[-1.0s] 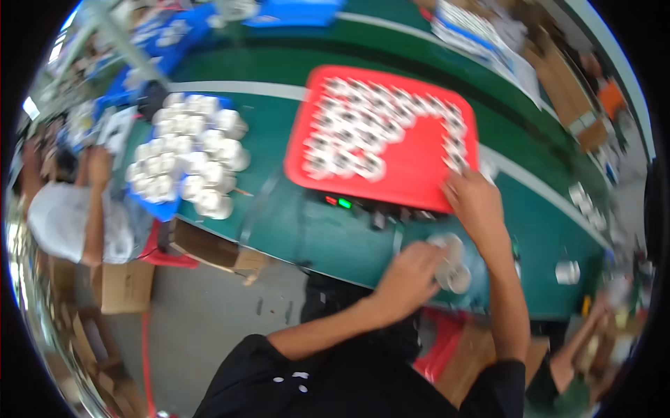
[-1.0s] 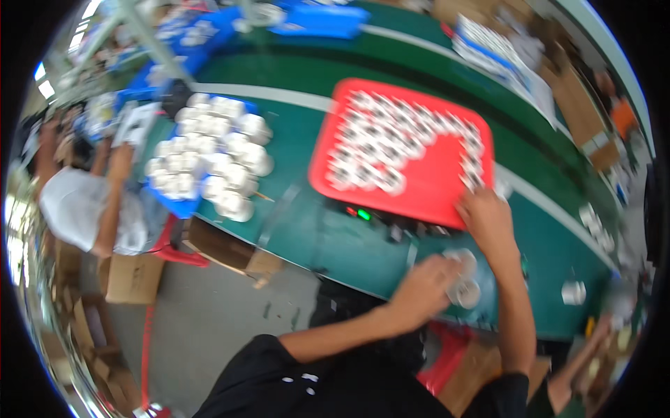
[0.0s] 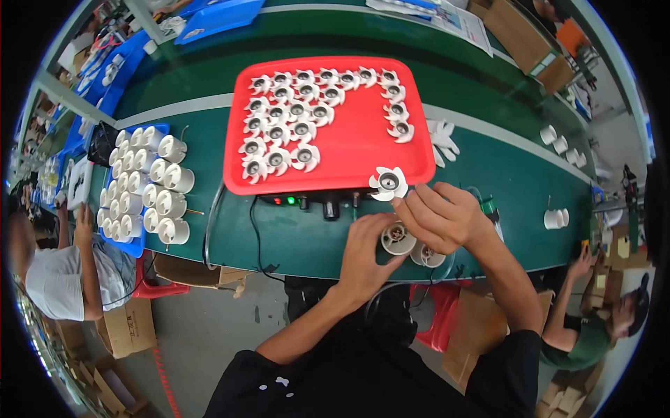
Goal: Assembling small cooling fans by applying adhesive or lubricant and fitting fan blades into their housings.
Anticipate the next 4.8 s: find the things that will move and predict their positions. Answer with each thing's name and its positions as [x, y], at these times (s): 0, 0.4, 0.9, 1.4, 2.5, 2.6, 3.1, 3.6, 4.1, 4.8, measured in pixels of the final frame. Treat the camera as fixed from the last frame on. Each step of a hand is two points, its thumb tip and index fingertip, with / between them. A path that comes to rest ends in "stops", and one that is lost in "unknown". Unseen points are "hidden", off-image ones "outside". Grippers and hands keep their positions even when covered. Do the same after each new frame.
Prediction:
white cylindrical fan housing: [398, 238] [387, 256] [386, 264] [366, 259] [189, 152] stops
white fan blade rotor: [388, 183] [395, 257] [387, 264] [371, 257] [183, 150] stops
white cylindrical fan housing: [428, 253] [428, 253] [428, 253] [428, 253] [428, 253] [428, 253] [436, 253] [357, 243] [366, 247] [377, 258]
white fan blade rotor: [401, 131] [401, 131] [401, 131] [401, 131] [401, 131] [398, 129] [391, 165] [380, 211] [367, 247] [377, 257]
left hand: [401, 254]/[393, 220] [392, 271]/[381, 233] [389, 277]/[386, 241] [376, 276]/[365, 254] [367, 259]/[363, 228] [411, 276]/[407, 230] [437, 269]/[437, 234] [372, 262]/[352, 221] [374, 264]/[364, 225] [378, 274]/[375, 236]
right hand: [414, 209]/[405, 199] [409, 249]/[409, 247] [404, 259]/[411, 264] [429, 271]/[437, 270] [412, 177]/[415, 172] [400, 149]/[401, 146] [404, 141]/[402, 139] [404, 228]/[398, 224] [385, 244]/[389, 239] [382, 261]/[385, 256]

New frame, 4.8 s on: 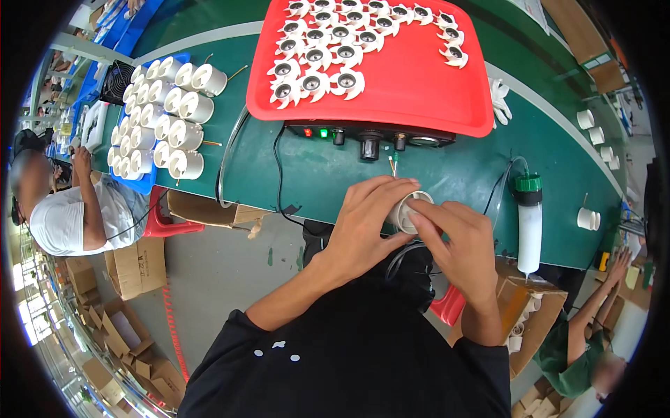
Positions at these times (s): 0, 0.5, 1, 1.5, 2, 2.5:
white cylindrical fan housing: [412, 212] [401, 207] [408, 217] [406, 213] [410, 211] [441, 208]
white fan blade rotor: [416, 210] [403, 207] [401, 213] [408, 212] [415, 210] [447, 210]
left hand: [409, 230]/[414, 186] [406, 229]/[403, 181] [405, 247]/[409, 184] [421, 247]/[393, 187] [405, 222]/[405, 189] [378, 215]/[388, 208]
right hand: [419, 216]/[423, 210] [436, 227]/[444, 233] [443, 217]/[428, 202] [426, 243]/[431, 232] [392, 232]/[412, 190] [427, 230]/[465, 197]

